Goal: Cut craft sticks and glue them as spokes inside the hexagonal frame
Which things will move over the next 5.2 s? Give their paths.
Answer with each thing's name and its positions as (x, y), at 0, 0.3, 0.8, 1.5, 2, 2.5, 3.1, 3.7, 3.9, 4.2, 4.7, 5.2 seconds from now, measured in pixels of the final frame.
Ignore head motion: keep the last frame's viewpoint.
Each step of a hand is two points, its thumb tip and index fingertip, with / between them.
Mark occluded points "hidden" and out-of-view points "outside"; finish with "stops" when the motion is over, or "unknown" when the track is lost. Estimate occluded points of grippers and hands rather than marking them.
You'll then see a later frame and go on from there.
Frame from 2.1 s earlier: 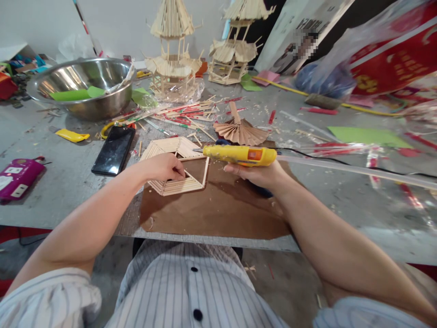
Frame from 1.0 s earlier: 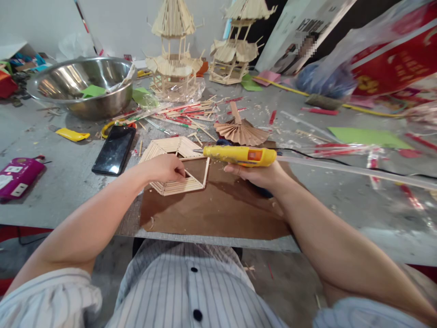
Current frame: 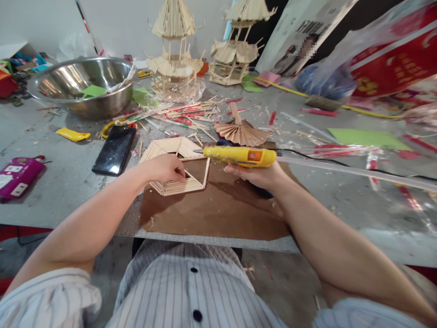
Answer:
yellow hot glue gun: (244, 156) (245, 156) (245, 155) (273, 126) (264, 134) (257, 140) (263, 143) stops
left hand: (184, 181)/(183, 181) (184, 181)/(183, 181) (184, 181)/(183, 181) (188, 173)/(182, 175) (173, 149)/(168, 153) (167, 148)/(165, 150) stops
right hand: (223, 170)/(224, 162) (223, 170)/(224, 161) (223, 170)/(223, 161) (259, 131)/(262, 134) (261, 136)/(269, 150) (258, 133)/(261, 135) (196, 141)/(198, 140) (179, 176)/(181, 176) (180, 180)/(180, 179) (180, 180)/(180, 180) (180, 180)/(179, 180) (182, 171)/(184, 172)

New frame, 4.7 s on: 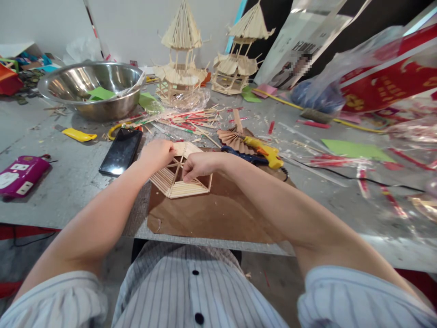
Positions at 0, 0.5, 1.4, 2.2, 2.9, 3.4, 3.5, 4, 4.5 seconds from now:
thin wooden craft stick: hidden hidden hidden (148, 137) (206, 164) (220, 157) stops
left hand: (175, 152)/(171, 154) (174, 152)/(171, 155) (196, 164)/(189, 159) (196, 166)/(190, 162) (182, 144)/(182, 146) (150, 129)/(151, 131) (150, 128)/(150, 130) (150, 128)/(152, 129) (182, 134)/(183, 134)
right hand: (186, 182)/(185, 183) (189, 174)/(190, 175) (151, 139)/(148, 136) (154, 138)/(153, 137) (215, 166)/(211, 167) (227, 159)/(220, 156) (228, 159)/(220, 156) (226, 160)/(217, 158) (226, 161)/(217, 159)

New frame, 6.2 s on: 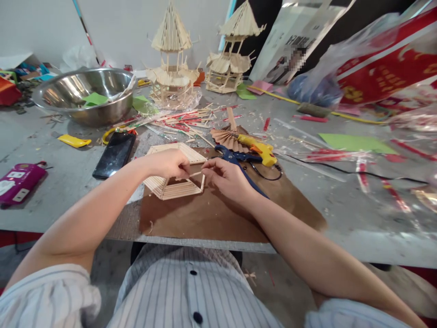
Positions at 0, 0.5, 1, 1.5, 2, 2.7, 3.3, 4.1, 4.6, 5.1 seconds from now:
blue ratchet cutter: (234, 159) (234, 159) (234, 159) (234, 159) (234, 159) (234, 159) (233, 163) (249, 126) (250, 126) (246, 128)
thin wooden craft stick: (195, 174) (184, 180) (183, 182) (183, 182) (184, 182) (185, 181) (189, 164) (189, 144) (182, 142) (196, 153)
left hand: (187, 178)/(186, 180) (178, 181)/(178, 183) (177, 183)/(178, 185) (177, 183)/(179, 185) (180, 183)/(181, 185) (182, 184)/(183, 185) (189, 168)/(187, 172) (194, 152)/(188, 153) (189, 142)/(184, 146) (199, 158)/(191, 158)
right hand: (204, 172)/(202, 173) (202, 178)/(200, 179) (201, 183)/(190, 180) (201, 185)/(187, 182) (201, 186)/(187, 182) (201, 184)/(189, 181) (233, 177)/(241, 172) (243, 146)/(246, 146) (243, 146)/(238, 145) (238, 149)/(226, 144)

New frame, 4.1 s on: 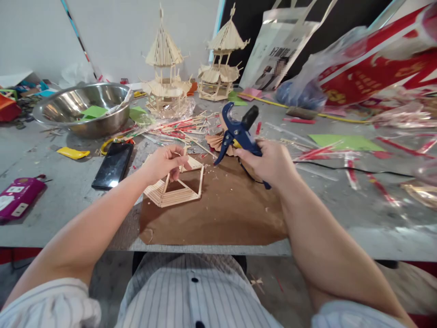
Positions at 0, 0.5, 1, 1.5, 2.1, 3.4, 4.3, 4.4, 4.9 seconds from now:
blue ratchet cutter: (239, 133) (239, 133) (236, 135) (241, 140) (212, 161) (208, 163) stops
thin wooden craft stick: (185, 152) (178, 151) (191, 160) (202, 170) (193, 157) stops
left hand: (189, 160)/(184, 160) (184, 150)/(180, 154) (195, 164)/(188, 165) (203, 174)/(197, 177) (193, 162)/(199, 164) (195, 163)/(199, 171) (195, 163)/(199, 165) (194, 163)/(200, 165) (196, 164)/(196, 173)
right hand: (235, 151)/(239, 151) (235, 152)/(231, 151) (231, 155)/(220, 151) (226, 167)/(209, 155) (216, 176)/(212, 156) (214, 178)/(210, 159) (216, 180)/(209, 165) (215, 179)/(209, 164) (216, 181)/(208, 161)

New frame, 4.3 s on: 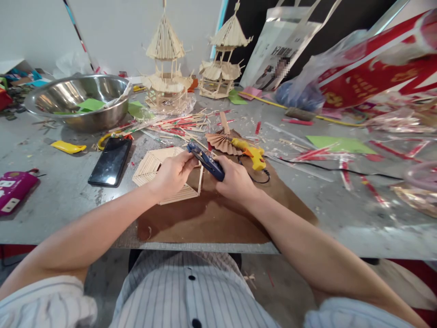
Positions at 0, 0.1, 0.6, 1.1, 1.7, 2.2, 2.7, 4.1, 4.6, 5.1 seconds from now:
left hand: (196, 160)/(200, 163) (195, 160)/(200, 163) (198, 161)/(197, 171) (198, 161)/(195, 171) (196, 158)/(197, 168) (198, 162)/(193, 171) (198, 162)/(192, 171) (197, 167)/(192, 177) (198, 162)/(195, 171) (198, 161)/(202, 167)

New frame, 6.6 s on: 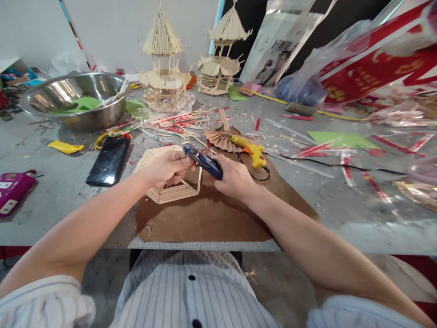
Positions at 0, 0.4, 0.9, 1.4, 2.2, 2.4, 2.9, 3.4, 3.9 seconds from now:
left hand: (196, 161)/(192, 170) (192, 158)/(194, 164) (196, 160)/(194, 169) (194, 163)/(191, 172) (195, 157)/(194, 164) (193, 156)/(197, 159) (197, 160)/(193, 168) stops

